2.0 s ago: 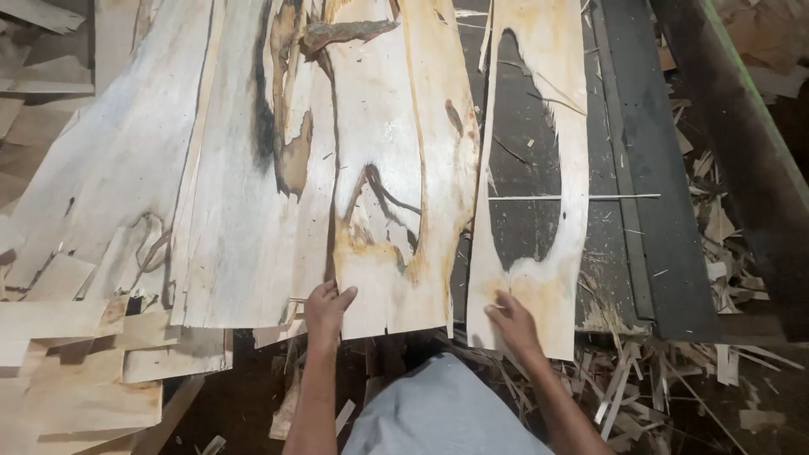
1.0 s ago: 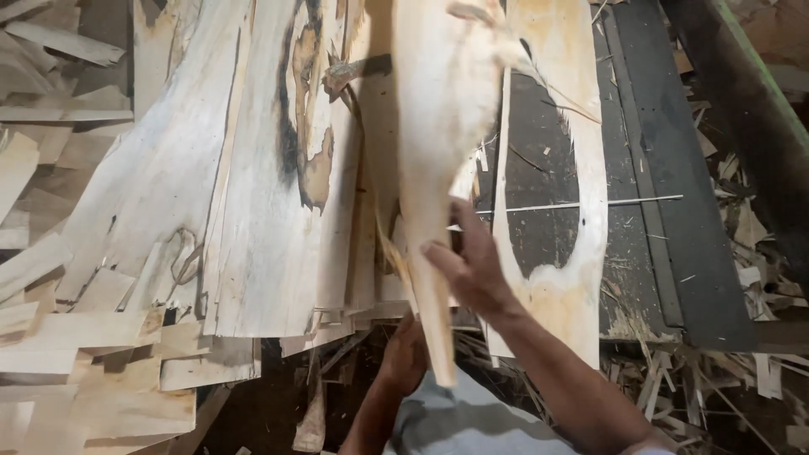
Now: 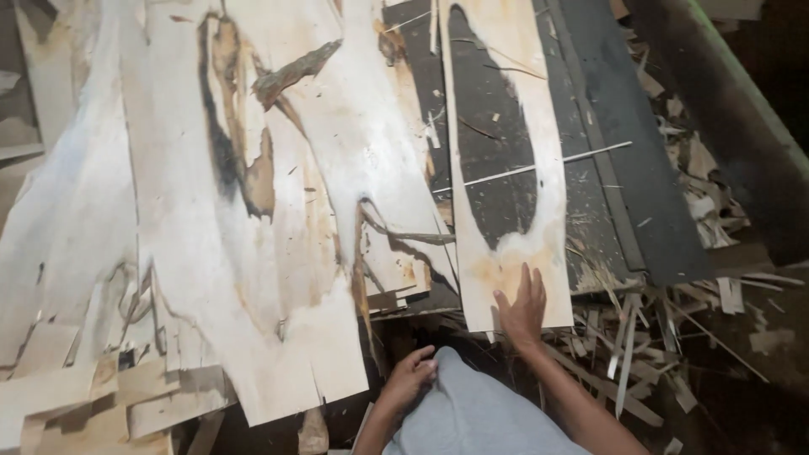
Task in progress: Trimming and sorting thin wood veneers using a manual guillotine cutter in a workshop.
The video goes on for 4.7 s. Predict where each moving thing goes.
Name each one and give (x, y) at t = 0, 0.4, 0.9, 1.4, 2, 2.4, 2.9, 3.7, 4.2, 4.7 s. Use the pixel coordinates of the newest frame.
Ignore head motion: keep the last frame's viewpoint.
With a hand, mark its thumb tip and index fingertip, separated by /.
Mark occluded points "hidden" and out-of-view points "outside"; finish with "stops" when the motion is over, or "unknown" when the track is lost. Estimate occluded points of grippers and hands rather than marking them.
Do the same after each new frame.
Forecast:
long veneer piece with a knot hole: (541, 158) (546, 166) (654, 154) (620, 219) (693, 198) (748, 198) (720, 177) (715, 164) (744, 177) (678, 165)
green guillotine blade lever: (740, 101) (740, 101) (740, 101) (740, 101) (740, 101) (753, 134) (795, 143) (695, 174) (768, 161) (768, 147)
left hand: (434, 361)/(437, 351) (468, 315)/(465, 307) (537, 306)/(534, 289) (522, 350)/(513, 324) (577, 355)/(560, 337) (592, 353)/(572, 345) (585, 319)/(571, 296) (581, 302)/(565, 274) (566, 333)/(536, 305) (658, 235)/(628, 208)
right hand: (492, 292)/(522, 261) (551, 303)/(577, 294) (655, 308)/(649, 291) (591, 349)/(583, 335) (621, 347)/(613, 334) outside/(780, 307) outside/(806, 331) (698, 351)/(697, 320) (781, 352)/(778, 333) (780, 347)/(779, 319)

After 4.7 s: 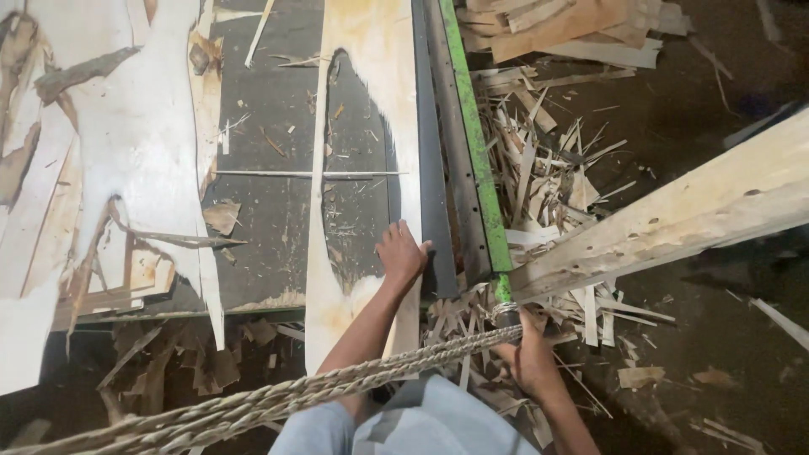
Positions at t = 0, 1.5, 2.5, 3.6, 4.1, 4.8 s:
long veneer piece with a knot hole: (404, 177) (386, 209) (367, 213) (410, 238) (409, 237) (410, 227)
green guillotine blade lever: (477, 158) (485, 167) (476, 160) (451, 179) (444, 174) (440, 172)
left hand: (430, 242)/(401, 218) (367, 174)/(368, 148) (370, 259)/(367, 237) (423, 296)/(414, 274) (422, 282)/(412, 263) (422, 276)/(415, 259)
right hand: (491, 342)/(500, 316) (493, 340)/(506, 330) (507, 338)/(506, 319) (476, 341)/(482, 331) (471, 340)/(480, 326) (462, 326)/(473, 320)

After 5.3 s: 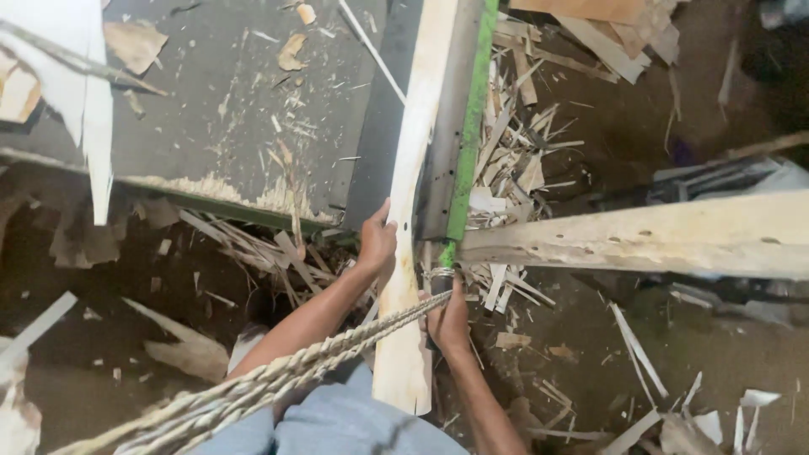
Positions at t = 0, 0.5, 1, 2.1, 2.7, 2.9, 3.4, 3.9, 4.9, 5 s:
long veneer piece with a knot hole: (404, 190) (412, 194) (409, 195) (415, 209) (386, 173) (420, 85) stops
green guillotine blade lever: (470, 139) (485, 138) (501, 176) (545, 99) stops
short spiked veneer offcut: hidden hidden hidden (378, 343) (397, 321) (401, 328) (385, 328) (392, 328) (231, 184) (244, 194)
forked veneer offcut with a thin tail: hidden hidden hidden hidden hidden hidden (448, 210) (451, 222) (556, 245) (574, 240)
left hand: (393, 225)/(388, 202) (388, 236)/(380, 212) (383, 214)/(384, 193) (386, 222)/(390, 218) (376, 232)/(355, 203) (415, 322)/(404, 308) (367, 324)/(362, 320) (378, 298)/(378, 298) (275, 178)/(234, 142) (342, 187)/(326, 156)
right hand: (426, 292)/(438, 274) (447, 315)/(458, 284) (460, 306)/(471, 288) (394, 261)/(391, 275) (420, 284)/(421, 276) (425, 285)/(432, 271) (433, 264)/(434, 251) (436, 242)/(433, 238) (534, 262)/(552, 250) (549, 265)/(566, 251)

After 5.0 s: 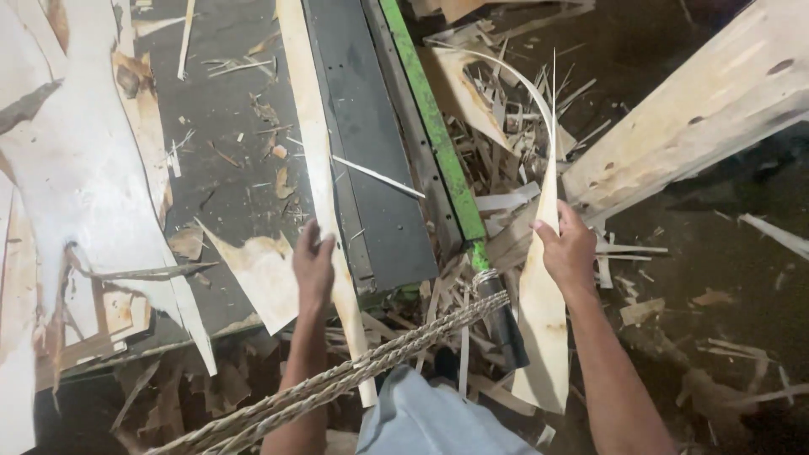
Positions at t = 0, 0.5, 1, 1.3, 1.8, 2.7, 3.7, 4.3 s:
forked veneer offcut with a thin tail: (549, 190) (549, 175) (510, 191) (510, 174) (514, 138) (472, 134) (171, 152) (52, 244)
left hand: (330, 237)/(313, 219) (473, 93)/(496, 107) (497, 137)/(492, 124) (510, 158)/(505, 151) (522, 151)/(516, 143) (476, 88)/(474, 85) (190, 184)/(195, 169) (72, 296)/(61, 255)
right hand: (534, 223)/(548, 202) (579, 292)/(584, 283) (549, 354)/(549, 363) (590, 333)/(588, 324) (522, 278)/(533, 246) (492, 233)/(495, 210) (457, 265)/(458, 249) (324, 150)/(357, 136)

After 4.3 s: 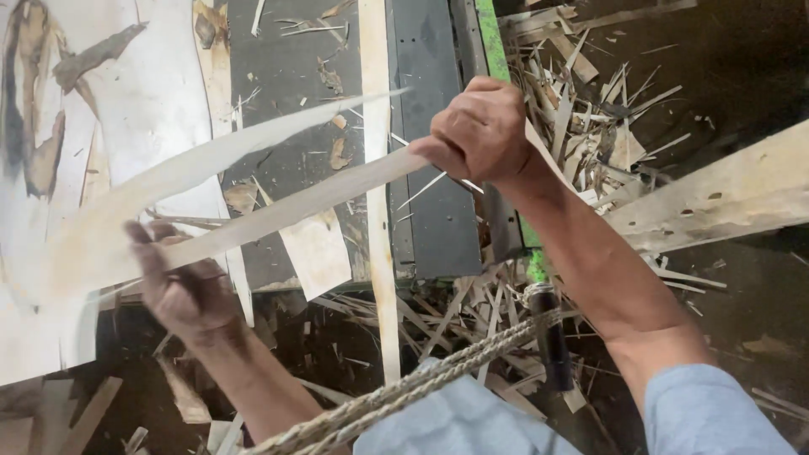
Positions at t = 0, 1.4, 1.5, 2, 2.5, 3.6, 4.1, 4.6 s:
forked veneer offcut with a thin tail: (139, 221) (275, 265) (238, 274) (197, 315) (255, 331) (249, 360) (301, 347) (344, 347)
left hand: (146, 268)/(139, 225) (313, 213)/(326, 216) (289, 217)/(300, 220) (295, 242)/(299, 237) (353, 291)/(358, 282) (361, 436)/(377, 428) unknown
right hand: (415, 155)/(448, 141) (570, 195)/(569, 183) (579, 242)/(575, 232) (473, 308)/(471, 299) (400, 263)/(398, 269) (414, 250)/(407, 251) (432, 258)/(424, 259) (492, 273)/(485, 273)

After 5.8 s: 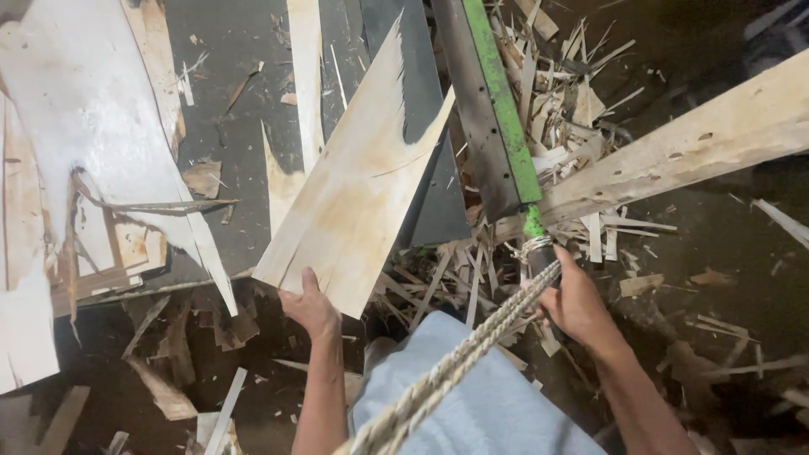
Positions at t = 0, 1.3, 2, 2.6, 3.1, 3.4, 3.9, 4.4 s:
green guillotine blade lever: (506, 120) (499, 126) (507, 119) (497, 118) (491, 136) (486, 138) (481, 134) (487, 118)
forked veneer offcut with a thin tail: (354, 196) (392, 214) (437, 149) (432, 118) (435, 128) (434, 125) (438, 112) (394, 126)
left hand: (309, 267)/(290, 262) (341, 282)/(346, 288) (428, 210)/(418, 199) (435, 177)/(414, 145) (429, 159)/(415, 131) (424, 149)/(417, 135) (433, 156)/(421, 132) (374, 204)/(369, 186)
right hand: (527, 285)/(535, 252) (513, 283)/(525, 267) (517, 286)/(530, 257) (512, 282)/(522, 256) (503, 275)/(511, 252) (501, 274)/(510, 252) (489, 278)/(501, 259) (501, 285)/(514, 262)

